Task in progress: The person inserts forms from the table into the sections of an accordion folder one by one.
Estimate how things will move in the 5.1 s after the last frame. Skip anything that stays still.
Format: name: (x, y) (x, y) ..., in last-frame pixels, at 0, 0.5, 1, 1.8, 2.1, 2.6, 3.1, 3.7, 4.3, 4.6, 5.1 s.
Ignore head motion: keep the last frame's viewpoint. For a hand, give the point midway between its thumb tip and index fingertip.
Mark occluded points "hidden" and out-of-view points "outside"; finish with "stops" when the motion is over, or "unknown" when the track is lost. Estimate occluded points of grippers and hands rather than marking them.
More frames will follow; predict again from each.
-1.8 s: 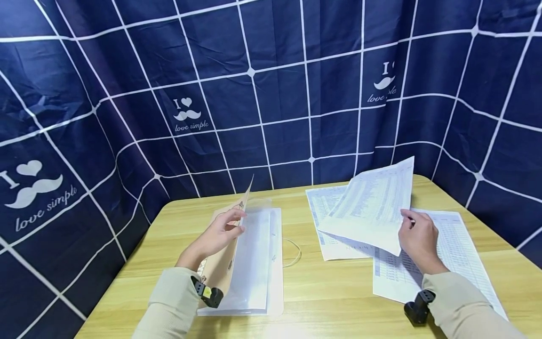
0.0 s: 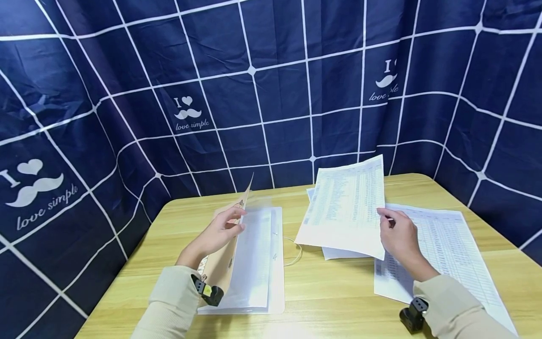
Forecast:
printed paper form: (346, 208) (334, 211) (324, 219) (314, 226) (311, 229) (310, 231) (309, 233) (305, 233) (308, 229) (308, 229) (301, 233)
right hand: (392, 214) (380, 216) (370, 220) (360, 223) (356, 225) (355, 226) (354, 227) (349, 228) (352, 223) (352, 223) (344, 225)

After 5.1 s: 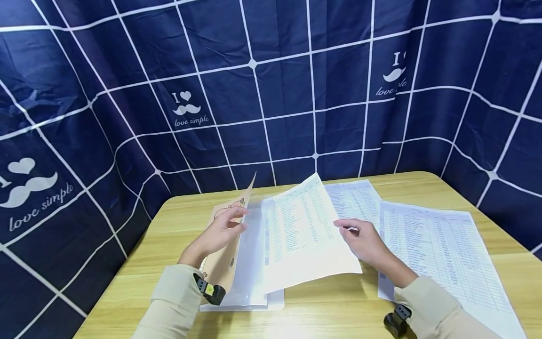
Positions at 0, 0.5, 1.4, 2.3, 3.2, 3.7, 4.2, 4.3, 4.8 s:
printed paper form: (302, 234) (297, 234) (289, 236) (283, 240) (278, 241) (277, 243) (271, 243) stops
right hand: (346, 226) (340, 227) (331, 229) (322, 234) (315, 239) (315, 240) (308, 242) (307, 242) (302, 244)

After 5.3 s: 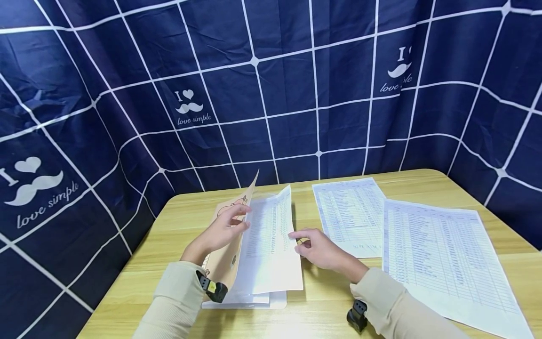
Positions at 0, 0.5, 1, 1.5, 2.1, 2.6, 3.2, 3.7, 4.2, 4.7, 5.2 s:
printed paper form: (265, 242) (265, 242) (260, 243) (257, 243) (254, 244) (252, 244) (251, 244) (249, 245) (248, 246) (248, 246) (252, 249)
right hand: (300, 243) (300, 244) (293, 245) (288, 246) (282, 246) (279, 247) (276, 249) (273, 250) (269, 250) (269, 250) (279, 249)

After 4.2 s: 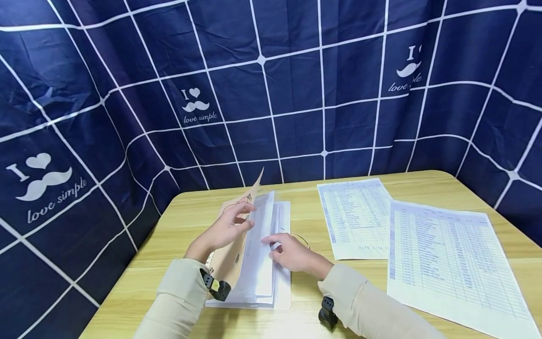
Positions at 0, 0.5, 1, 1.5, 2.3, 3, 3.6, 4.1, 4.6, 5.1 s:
left hand: (262, 218) (263, 218) (263, 220) (265, 222) (266, 224) (269, 226) stops
right hand: (274, 249) (274, 249) (283, 248) (304, 244) (359, 243) (413, 247) (471, 254) (514, 263) (519, 276) (519, 276)

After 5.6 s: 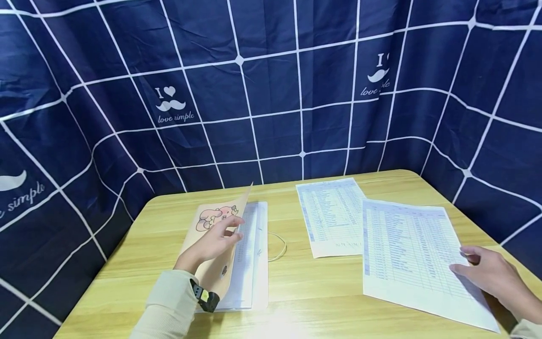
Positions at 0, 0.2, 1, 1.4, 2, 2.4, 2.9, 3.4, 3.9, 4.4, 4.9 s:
printed paper form: (417, 252) (416, 252) (417, 251) (417, 251) (413, 244) (409, 239) (396, 239) (380, 237) (365, 238) (351, 239) (333, 242)
left hand: (251, 230) (251, 230) (250, 228) (249, 228) (247, 225) (246, 224) stops
right hand: (472, 261) (472, 262) (472, 259) (475, 251) (472, 242) (466, 239) (451, 235) (433, 231) (416, 229) (399, 226) (378, 225)

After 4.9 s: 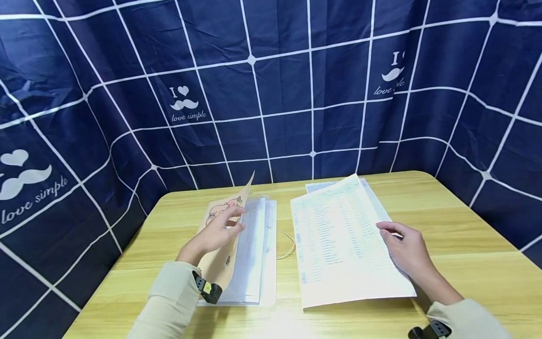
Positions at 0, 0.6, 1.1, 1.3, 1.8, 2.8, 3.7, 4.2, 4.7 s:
printed paper form: (343, 242) (327, 248) (316, 250) (309, 251) (303, 250) (294, 246) (287, 241) (288, 236) (288, 235)
right hand: (390, 227) (375, 228) (359, 229) (352, 230) (346, 229) (335, 229) (327, 226) stops

